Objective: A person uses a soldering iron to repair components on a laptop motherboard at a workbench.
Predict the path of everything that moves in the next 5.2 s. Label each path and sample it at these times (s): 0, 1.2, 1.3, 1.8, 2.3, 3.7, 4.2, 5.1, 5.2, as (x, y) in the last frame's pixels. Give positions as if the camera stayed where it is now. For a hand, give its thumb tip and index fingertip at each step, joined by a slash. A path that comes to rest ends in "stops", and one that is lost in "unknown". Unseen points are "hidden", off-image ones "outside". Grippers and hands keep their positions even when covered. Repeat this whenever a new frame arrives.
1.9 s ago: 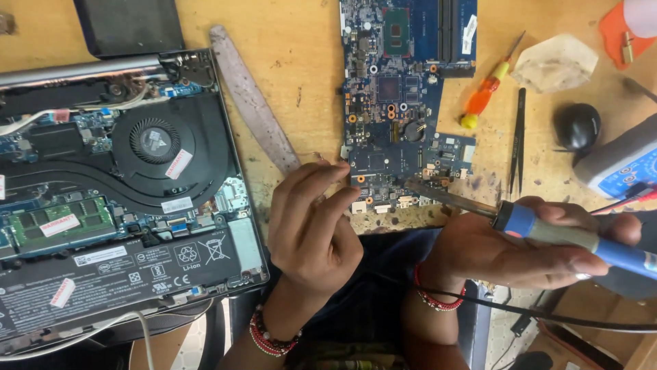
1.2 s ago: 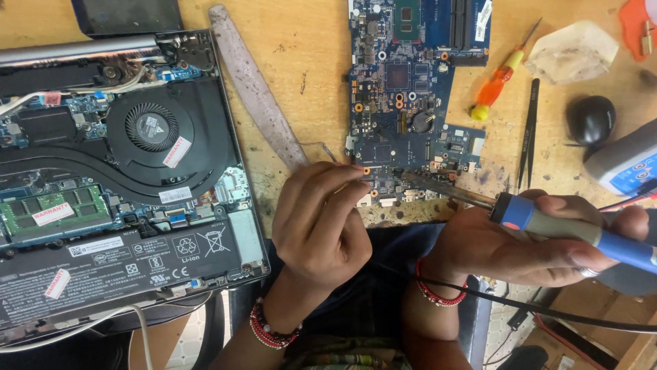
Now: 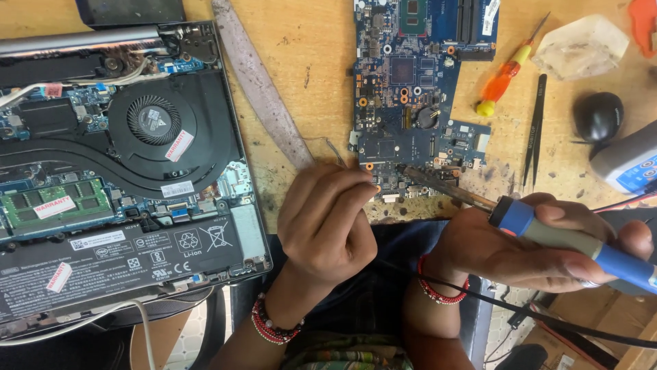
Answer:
blue and grey soldering iron: (530, 224) (526, 231) (526, 231) (526, 231) (526, 234) (530, 234) (530, 233) (516, 240) (519, 240)
right hand: (579, 266)/(626, 252) (585, 281)/(633, 243) (583, 280)/(627, 244) (579, 284)/(614, 244) (586, 292)/(629, 250) (586, 296)/(636, 242) (592, 293)/(637, 245) (572, 298)/(622, 270) (574, 296)/(615, 264)

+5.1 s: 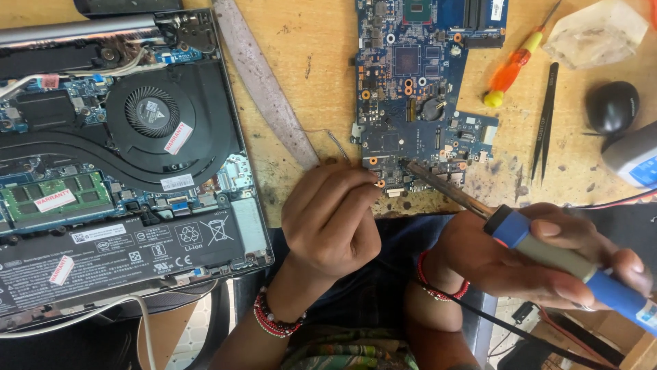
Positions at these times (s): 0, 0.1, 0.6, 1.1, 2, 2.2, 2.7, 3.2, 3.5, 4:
blue and grey soldering iron: (524, 235) (526, 235) (537, 238) (530, 227) (527, 232) (526, 232) (528, 230) (580, 190) (595, 147) (617, 135)
left hand: (357, 182)/(380, 194) (356, 183)/(380, 195) (356, 183)/(379, 194) (357, 183)/(380, 193) (356, 185)/(379, 195) (355, 186)/(377, 195) (354, 185)/(378, 195) (359, 182)/(379, 194) (363, 182)/(382, 194) (362, 189)/(383, 174)
right hand: (581, 295)/(636, 267) (584, 294)/(628, 261) (537, 250)/(597, 296) (589, 285)/(625, 241) (582, 290)/(609, 246) (583, 294)/(611, 249) (555, 268)/(607, 259) (612, 259)/(650, 236) (621, 215)/outside (629, 185)/outside

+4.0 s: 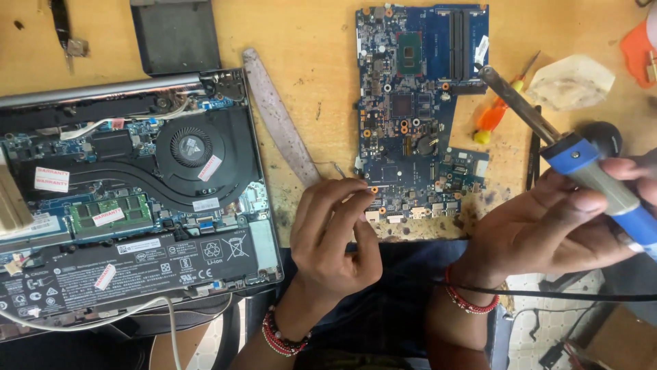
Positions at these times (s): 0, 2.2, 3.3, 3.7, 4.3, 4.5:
blue and grey soldering iron: (582, 166) (568, 200) (571, 155) (562, 154) (577, 149) (572, 147)
left hand: (357, 209)/(374, 197) (347, 291)/(329, 284) (367, 240)/(361, 220) (376, 245)/(360, 221) (383, 241)/(367, 223) (382, 246)/(370, 224)
right hand: (595, 211)/(656, 205) (577, 234)/(609, 209) (624, 175)/(647, 141) (609, 180)/(638, 151) (632, 173)/(650, 145) (628, 167)/(643, 142)

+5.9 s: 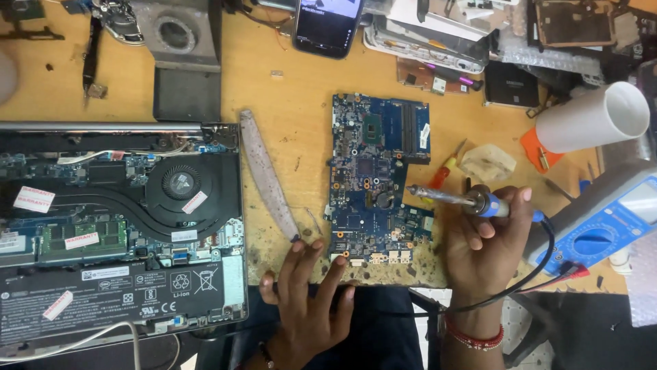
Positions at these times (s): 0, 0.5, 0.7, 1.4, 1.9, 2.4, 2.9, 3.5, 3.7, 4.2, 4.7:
blue and grey soldering iron: (489, 205) (480, 219) (476, 230) (466, 225) (463, 223) (462, 223) (464, 224) (473, 222) (468, 221) stops
right hand: (527, 195)/(507, 199) (513, 237)/(529, 209) (517, 243)/(538, 216) (513, 230)/(514, 200) (509, 227)/(509, 200) (507, 224)/(504, 199) (509, 225)/(509, 201) (522, 230)/(526, 205) (514, 227)/(514, 204) stops

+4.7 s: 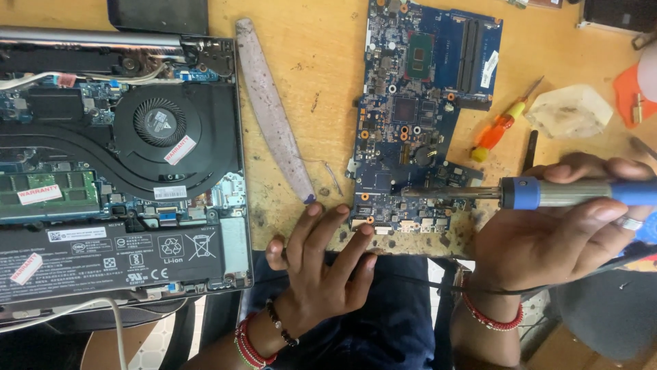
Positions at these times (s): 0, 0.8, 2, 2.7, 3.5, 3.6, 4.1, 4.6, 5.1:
right hand: (614, 208)/(620, 175) (610, 206)/(614, 178) (613, 204)/(619, 180) (607, 201)/(615, 175) (605, 212)/(620, 190) (606, 211)/(618, 189) (609, 204)/(621, 178) (595, 189)/(605, 173) (593, 191)/(608, 179)

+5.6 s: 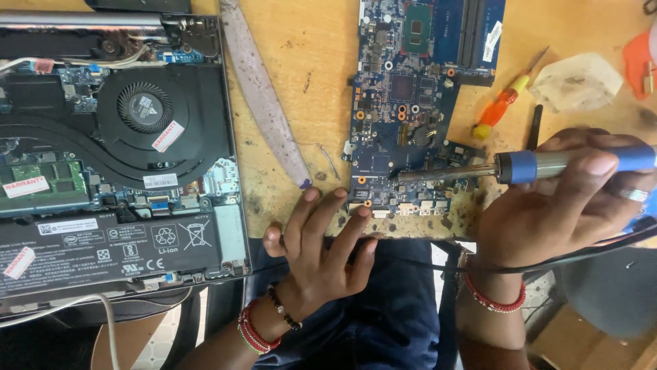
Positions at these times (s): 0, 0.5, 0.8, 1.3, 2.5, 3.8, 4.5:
left hand: (373, 243)/(368, 213) (373, 244)/(368, 213) (374, 243)/(369, 213) (375, 241)/(371, 210) (373, 236)/(369, 210) (371, 235)/(367, 211) outside
right hand: (602, 162)/(617, 143) (604, 174)/(613, 155) (601, 169)/(609, 151) (603, 166)/(612, 152) (601, 163)/(597, 152) (594, 159)/(592, 145) (610, 175)/(600, 158)

